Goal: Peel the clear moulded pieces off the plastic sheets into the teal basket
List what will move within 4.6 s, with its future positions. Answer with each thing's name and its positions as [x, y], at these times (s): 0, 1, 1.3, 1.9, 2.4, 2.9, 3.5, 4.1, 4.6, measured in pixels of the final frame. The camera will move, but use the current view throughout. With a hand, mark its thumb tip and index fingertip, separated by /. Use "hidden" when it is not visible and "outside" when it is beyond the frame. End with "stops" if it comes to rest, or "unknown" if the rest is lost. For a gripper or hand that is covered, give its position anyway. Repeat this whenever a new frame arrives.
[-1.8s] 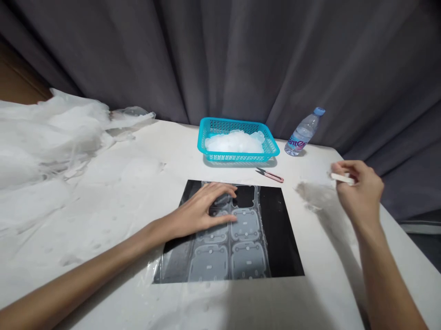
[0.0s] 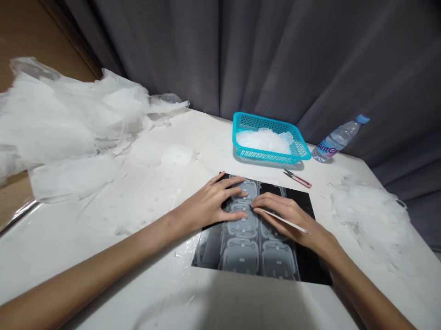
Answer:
white flat craft knife: [283, 220] [272, 227] [276, 231] [301, 196] [319, 196] [283, 205] [287, 218] [285, 225] [274, 209]
clear moulded plastic piece: [245, 190] [245, 190] [245, 190] [249, 180] [239, 183] [239, 181] [239, 182] [241, 183] [244, 179]
left hand: [247, 219]/[247, 195] [246, 213]/[244, 190] [241, 203]/[228, 203] [243, 199]/[230, 203] [245, 189]/[247, 195] [246, 185]/[247, 192] [249, 195]/[247, 194] [249, 198]/[249, 198] [243, 190]/[233, 193]
right hand: [260, 213]/[252, 212] [250, 211]/[243, 207] [246, 210]/[241, 205] [267, 182]/[261, 183] [283, 178]/[267, 182] [259, 193]/[258, 194] [259, 198]/[258, 199] [259, 201]/[260, 204] [262, 190]/[263, 194]

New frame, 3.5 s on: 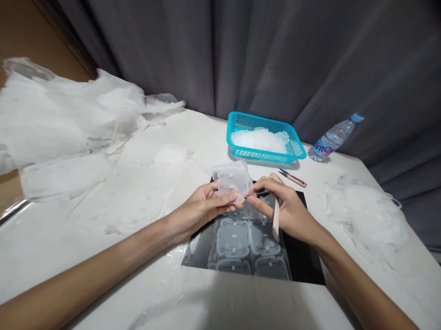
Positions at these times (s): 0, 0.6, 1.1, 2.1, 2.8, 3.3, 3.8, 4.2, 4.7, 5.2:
white flat craft knife: [276, 218] [274, 225] [265, 210] [295, 296] [297, 182] [250, 267] [287, 227] [274, 206] [316, 204] [303, 217]
clear moulded plastic sheet: [249, 234] [252, 235] [250, 233] [246, 230] [253, 214] [245, 221] [243, 227] [245, 229] [249, 231] [249, 227]
clear moulded plastic piece: [233, 182] [236, 184] [238, 179] [208, 173] [208, 220] hidden hidden hidden hidden hidden
clear moulded plastic piece: hidden hidden hidden hidden [289, 213] [280, 209] [276, 201] [269, 193] [269, 192] [267, 190]
clear moulded plastic piece: hidden hidden hidden hidden [278, 191] [262, 188] [252, 186] [245, 185] [240, 183] hidden
left hand: [240, 195]/[239, 194] [240, 198]/[241, 198] [234, 190]/[225, 193] [221, 174]/[208, 176] [252, 208]/[255, 184] [233, 226]/[234, 196] [243, 251]/[262, 219] [256, 258]/[268, 222] [268, 213]/[269, 197] [266, 216]/[266, 193]
right hand: [249, 198]/[248, 199] [249, 202]/[250, 204] [254, 191]/[254, 195] [288, 274]/[285, 269] [291, 182]/[289, 169] [248, 239]/[248, 236] [279, 215]/[288, 218] [279, 194]/[275, 196] [298, 188]/[283, 197] [279, 208]/[274, 210]

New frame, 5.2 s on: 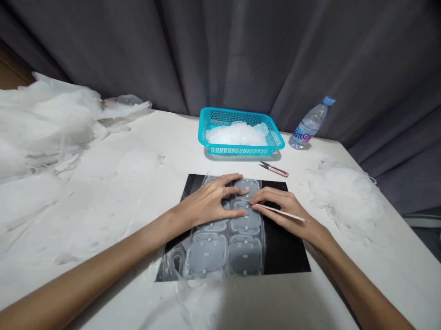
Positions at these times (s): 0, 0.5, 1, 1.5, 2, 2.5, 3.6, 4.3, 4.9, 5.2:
white flat craft knife: [281, 213] [279, 218] [278, 215] [287, 214] [281, 221] [290, 186] [259, 187] [279, 210] [283, 198] [275, 200]
clear moulded plastic piece: [247, 188] [247, 188] [247, 188] [247, 188] [247, 188] [256, 170] [236, 198] [236, 194] [239, 192] [239, 191]
left hand: [246, 216]/[247, 191] [246, 215]/[246, 191] [247, 216]/[247, 191] [247, 216]/[248, 191] [249, 214]/[247, 191] [247, 214]/[240, 168] [246, 193]/[235, 195] [244, 186]/[243, 192] [227, 156]/[252, 177] [225, 154]/[253, 176]
right hand: [257, 206]/[253, 209] [256, 208]/[249, 209] [258, 207]/[251, 209] [264, 206]/[258, 208] [257, 209]/[251, 209] [271, 165]/[263, 167] [241, 185]/[243, 191] [261, 188]/[259, 189] [272, 180]/[267, 189] [267, 183]/[267, 191]

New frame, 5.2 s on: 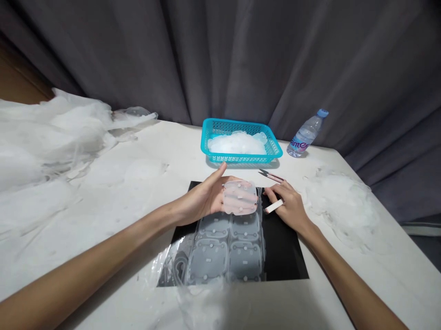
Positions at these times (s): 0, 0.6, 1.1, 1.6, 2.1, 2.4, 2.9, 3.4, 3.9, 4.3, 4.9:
white flat craft knife: [274, 206] [272, 205] [263, 215] [280, 223] [281, 222] [258, 199] [254, 195] stops
pink thread snips: [273, 176] [273, 176] [273, 176] [273, 176] [273, 176] [273, 176] [271, 177] [274, 187] [266, 196] [263, 197] [263, 198]
clear moulded plastic piece: [240, 198] [240, 201] [237, 198] [239, 208] [238, 207] [232, 206] [237, 210] [233, 208] stops
left hand: [227, 163]/[253, 184] [219, 154]/[255, 191] [210, 146]/[252, 191] [246, 204]/[240, 203] [251, 199]/[252, 203] [249, 196]/[247, 205] [254, 206]/[255, 213] [250, 196]/[249, 205] [250, 199]/[250, 209] [250, 200]/[250, 210] [250, 203]/[251, 209]
right hand: [267, 190]/[266, 198] [265, 190]/[266, 197] [252, 210]/[258, 197] [265, 201]/[259, 193] [256, 205]/[258, 207] [254, 205]/[257, 202] [274, 177]/[271, 179] [275, 193]/[260, 187] [266, 201]/[253, 190] [265, 203]/[253, 189] [265, 205]/[252, 192]

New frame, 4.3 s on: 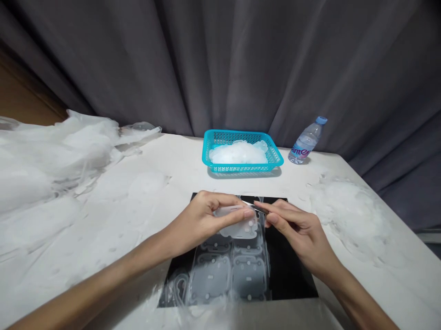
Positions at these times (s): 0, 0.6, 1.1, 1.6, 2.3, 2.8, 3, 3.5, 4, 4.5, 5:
pink thread snips: [265, 211] [265, 211] [265, 213] [263, 213] [268, 212] [285, 189] [282, 190] [283, 188] [285, 191] [284, 190] [283, 197]
clear moulded plastic piece: [237, 222] [236, 222] [236, 224] [236, 222] [234, 222] [233, 223] [231, 222] [235, 214] [245, 211] [233, 156] hidden
left hand: [252, 213]/[253, 223] [253, 216]/[254, 222] [254, 217]/[253, 225] [252, 219]/[256, 223] [250, 217]/[253, 222] [250, 213]/[254, 202] [249, 212]/[251, 205] [246, 199]/[246, 198] [228, 175]/[247, 191] [232, 154]/[230, 144] [223, 241]/[230, 211]
right hand: [268, 215]/[255, 200] [268, 217]/[254, 204] [270, 218]/[255, 205] [270, 220]/[255, 206] [273, 215]/[259, 204] [285, 190]/[282, 183] [284, 191]/[278, 184] [285, 191]/[278, 184] [286, 191]/[283, 184] [284, 189]/[280, 187] [264, 214]/[268, 208]

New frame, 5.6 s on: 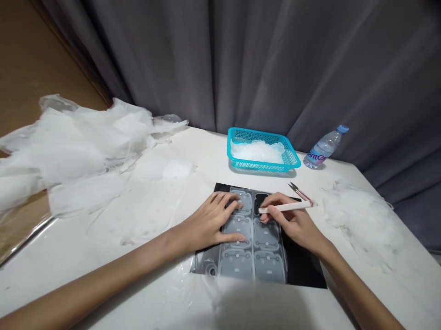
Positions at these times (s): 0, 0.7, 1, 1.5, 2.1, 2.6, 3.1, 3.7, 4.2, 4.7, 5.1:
white flat craft knife: [286, 207] [270, 215] [263, 216] [258, 217] [258, 221] [263, 217] [267, 235] [285, 197] [260, 203] [255, 193] [274, 181]
clear moulded plastic piece: [240, 201] [240, 201] [240, 201] [240, 201] [240, 201] [240, 201] [240, 201] [241, 200] [242, 218] [242, 216] [243, 212]
left hand: [245, 240]/[244, 208] [242, 224]/[243, 206] [243, 227]/[244, 206] [243, 226]/[243, 206] [243, 227]/[243, 205] [242, 227]/[243, 203] [244, 226]/[242, 189] [240, 190]/[243, 215] [248, 206]/[244, 206] [240, 225]/[244, 231] [242, 197]/[239, 204]
right hand: [269, 206]/[265, 209] [250, 219]/[251, 221] [249, 219]/[252, 220] [246, 221]/[246, 221] [246, 219]/[241, 221] [248, 220]/[245, 221] [246, 212]/[238, 210] [254, 209]/[242, 208] [241, 198]/[242, 206] [252, 184]/[252, 191] [262, 178]/[258, 179]

